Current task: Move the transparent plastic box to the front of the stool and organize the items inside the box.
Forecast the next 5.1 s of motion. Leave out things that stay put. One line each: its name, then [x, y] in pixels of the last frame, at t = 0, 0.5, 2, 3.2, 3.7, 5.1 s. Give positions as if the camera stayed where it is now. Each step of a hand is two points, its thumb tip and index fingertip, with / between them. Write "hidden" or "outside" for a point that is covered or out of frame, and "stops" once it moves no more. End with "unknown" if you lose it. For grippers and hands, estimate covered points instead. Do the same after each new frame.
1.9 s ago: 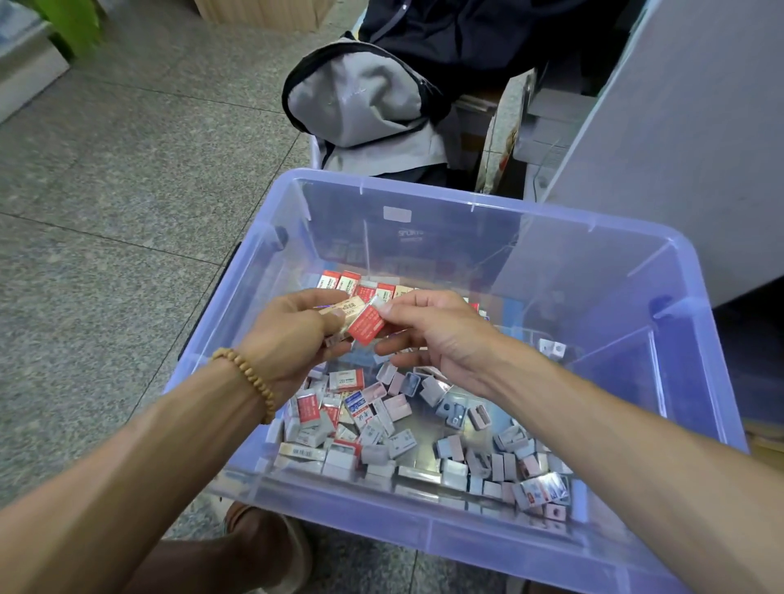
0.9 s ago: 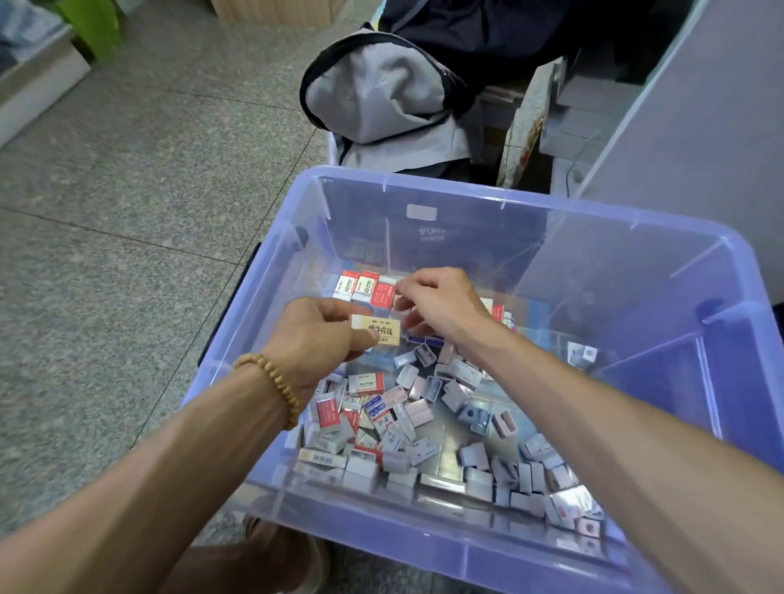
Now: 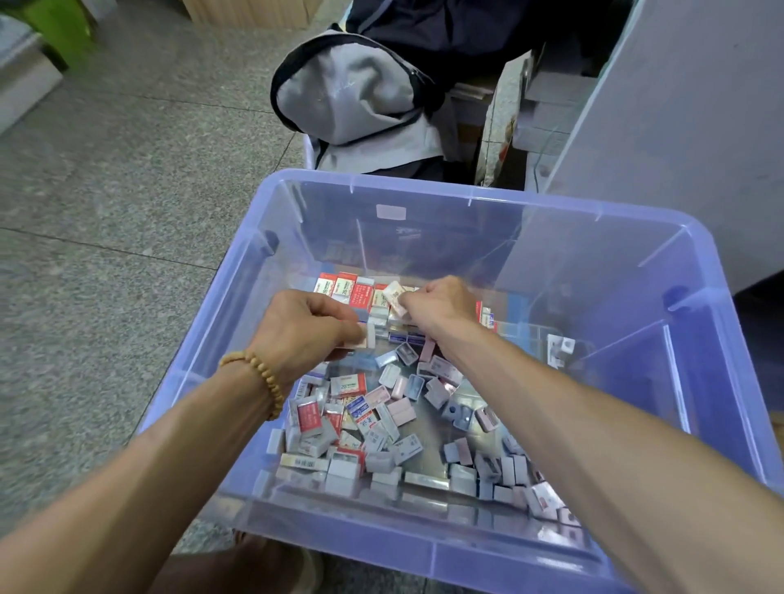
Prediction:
pale eraser with red band: [363, 334] [368, 328] [401, 301] stops
blue, white and red eraser: [361, 412] [361, 412] [361, 412] [358, 418] [379, 384] [362, 306]
blue, white and red eraser: hidden hidden hidden hidden [431, 372] [419, 304]
left hand: [360, 334]/[356, 329] [361, 324]/[354, 321] [377, 336]/[372, 325] [349, 421]/[361, 400] [376, 387]/[375, 373] [366, 314]/[362, 303]
right hand: [402, 302]/[406, 313] [388, 310]/[387, 333] [417, 318]/[418, 309] [453, 414]/[444, 400] [430, 386]/[445, 388] [440, 310]/[448, 309]

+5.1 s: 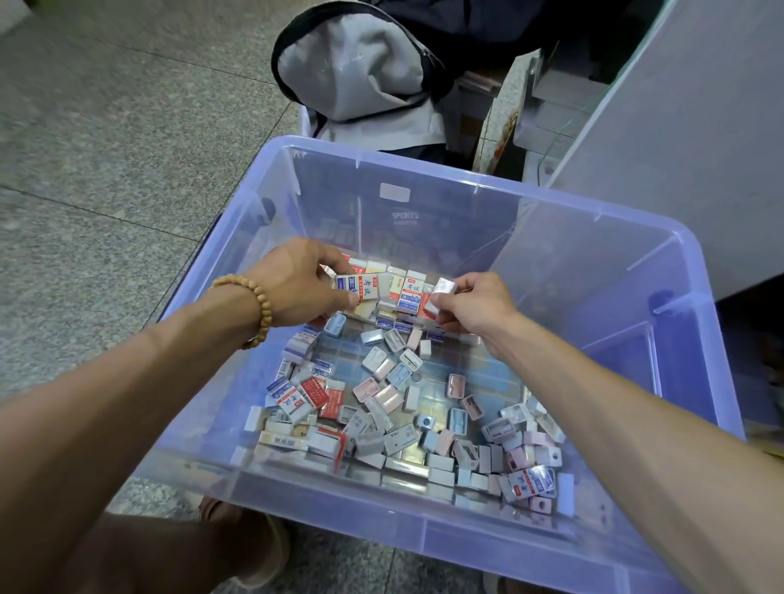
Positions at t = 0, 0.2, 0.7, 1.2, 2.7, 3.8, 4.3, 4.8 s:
blue, white and red eraser: [356, 287] [357, 285] [365, 281] [431, 283] [448, 300] stops
cream eraser with black lettering: hidden hidden hidden hidden [416, 336] [313, 261] stops
pale eraser with red band: hidden hidden hidden hidden [381, 332] [314, 359] [303, 371] [302, 373]
left hand: [359, 296]/[356, 284] [356, 296]/[346, 279] [365, 296]/[358, 281] [424, 302]/[415, 288] [378, 349]/[407, 324] [313, 357]/[309, 340] [305, 365]/[313, 349] [307, 367]/[311, 351]
right hand: [431, 298]/[440, 298] [428, 300]/[434, 299] [443, 292]/[432, 287] [431, 291]/[436, 286] [417, 351]/[425, 350] [327, 279]/[324, 275] [347, 412]/[344, 403] [343, 422]/[321, 381]

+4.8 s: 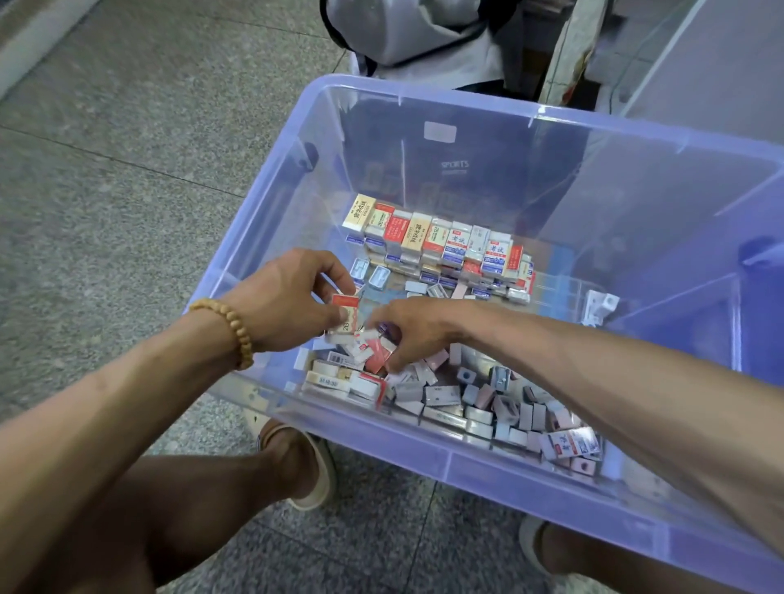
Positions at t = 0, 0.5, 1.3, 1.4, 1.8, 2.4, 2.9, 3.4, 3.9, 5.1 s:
pale eraser with red band: [344, 315] [348, 312] [348, 317] [348, 315] [351, 313] [357, 302] [364, 282] [365, 276] [368, 271] [370, 271]
blue, white and red eraser: hidden [375, 343] [388, 345] [400, 340] [386, 341] [412, 222] [376, 216] stops
white eraser: hidden hidden hidden hidden hidden hidden hidden [426, 218] [411, 227] [397, 224]
blue, white and red eraser: hidden hidden hidden hidden hidden [434, 265] [409, 240] [444, 251] [438, 216] [423, 224]
left hand: [349, 309]/[353, 294] [350, 309]/[356, 296] [350, 311]/[358, 297] [350, 311]/[358, 296] [354, 308]/[359, 293] [359, 293]/[360, 278] [359, 277]/[358, 260] [364, 268]/[363, 252] [366, 261]/[366, 245] [370, 264]/[367, 247]
right hand: [385, 369]/[365, 331] [381, 335]/[366, 323] [403, 362]/[379, 331] [407, 359]/[386, 322] [380, 360]/[391, 348] [399, 232]/[421, 252] [380, 206]/[411, 223] [430, 233]/[424, 224] [419, 233]/[431, 239] [419, 214]/[424, 231]

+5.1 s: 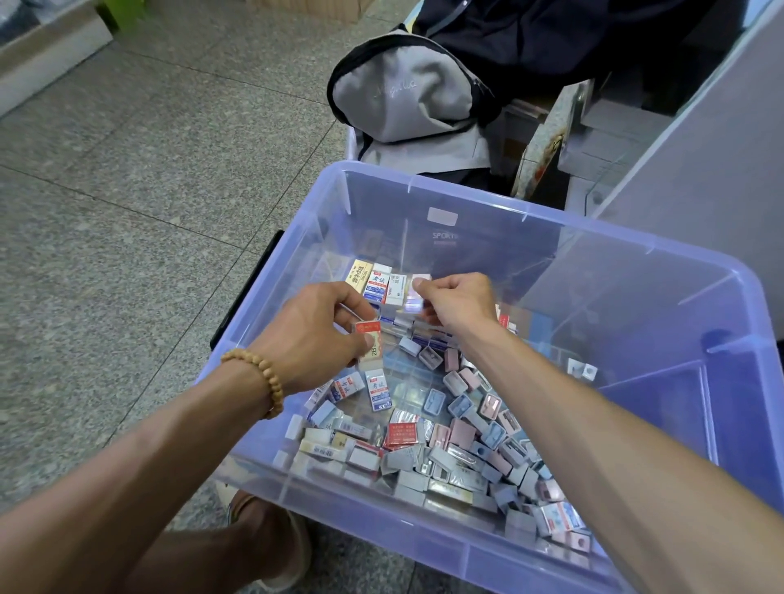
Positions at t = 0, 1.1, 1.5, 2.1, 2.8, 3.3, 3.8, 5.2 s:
pale eraser with red band: [369, 340] [433, 296] stops
red eraser: [402, 434] [402, 434] [402, 434] [402, 434] [399, 440] [395, 442] [439, 419] [454, 307]
blue, white and red eraser: [379, 389] [379, 389] [379, 389] [379, 389] [362, 419] [365, 422] [373, 435] [425, 315]
blue, white and red eraser: [348, 385] [348, 385] [348, 385] hidden hidden hidden hidden [384, 360]
left hand: [371, 335]/[369, 319] [407, 310]/[407, 286] [407, 308]/[406, 284] [351, 404]/[383, 394] [346, 408]/[362, 404] [352, 414]/[368, 408] [350, 433]/[377, 431] [418, 342]/[429, 339]
right hand: [414, 282]/[419, 299] [434, 297]/[440, 298] [426, 306]/[432, 287] [441, 411]/[445, 398] [406, 445]/[409, 439] [398, 450]/[403, 447] [433, 428]/[438, 421] [472, 299]/[486, 304]

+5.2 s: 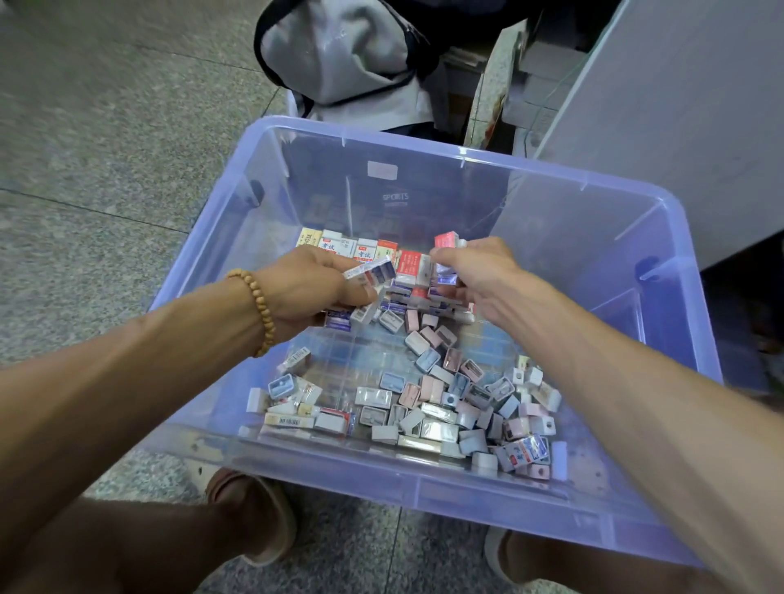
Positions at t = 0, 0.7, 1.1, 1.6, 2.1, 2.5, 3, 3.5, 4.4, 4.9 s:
red eraser: [446, 241] [443, 270] stops
blue, white and red eraser: [446, 276] [473, 268] [465, 265] [464, 272] [431, 275] [421, 273] [422, 270] stops
blue, white and red eraser: [374, 272] [372, 226] [377, 240] [383, 243] [356, 244] [362, 245] [362, 255] [387, 246] [304, 242] [304, 242]
white eraser: [365, 309] [384, 271] [386, 280] [388, 286] [363, 286] [367, 287] [367, 295] [333, 314] [313, 316] [342, 261]
blue, white and red eraser: [337, 321] [359, 289] [362, 299] [368, 302] [340, 303] [344, 303] [344, 310] [308, 335] [298, 341] [310, 327]
left hand: [371, 301]/[381, 296] [382, 258]/[391, 246] [387, 269]/[389, 263] [393, 273]/[391, 268] [364, 272]/[370, 267] [372, 277]/[374, 271] [370, 285]/[374, 280] [327, 310]/[336, 286] [317, 319]/[323, 295] [306, 317]/[320, 295]
right hand: [426, 256]/[439, 259] [440, 261]/[455, 282] [435, 268]/[448, 279] [467, 255]/[460, 278] [421, 250]/[438, 271] [426, 262]/[423, 260] [425, 272]/[425, 269] [386, 249]/[388, 254] [325, 277]/[330, 298] [344, 257]/[352, 265]

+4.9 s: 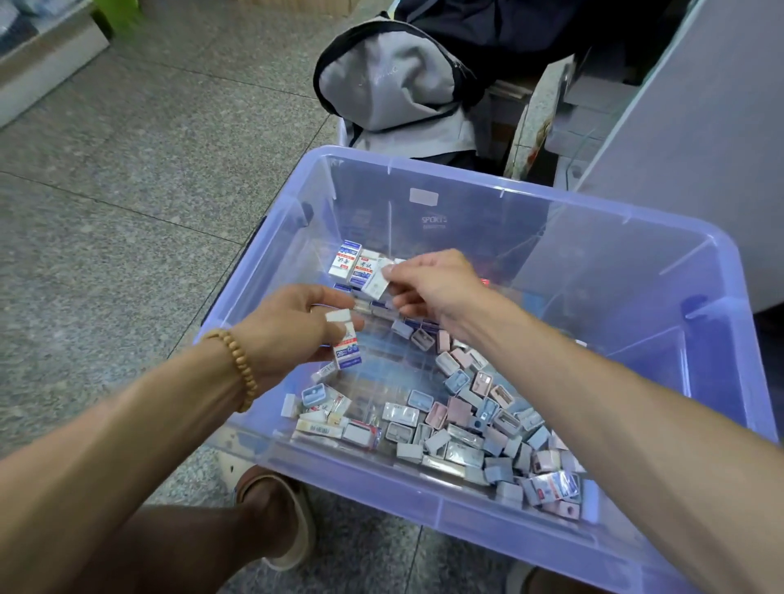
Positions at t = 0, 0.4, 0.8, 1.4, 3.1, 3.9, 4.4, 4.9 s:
white eraser: [379, 279] [361, 267] stops
blue, white and red eraser: [344, 340] [352, 343] [353, 336] [365, 325] [378, 269] stops
blue, white and red eraser: [552, 486] [552, 486] [552, 486] [552, 486] [552, 486] [549, 508] [494, 443] [473, 415]
small cream eraser: hidden hidden hidden hidden hidden hidden [367, 444] [404, 427]
left hand: [342, 331]/[357, 311] [350, 334]/[351, 315] [351, 325]/[352, 308] [357, 309]/[360, 304] [360, 427]/[348, 408] unknown
right hand: [381, 276]/[389, 284] [366, 267]/[370, 276] [374, 261]/[371, 273] [363, 353]/[368, 302] [549, 482]/[513, 420] [550, 509]/[518, 476] [474, 436]/[467, 410] [463, 417]/[461, 397]

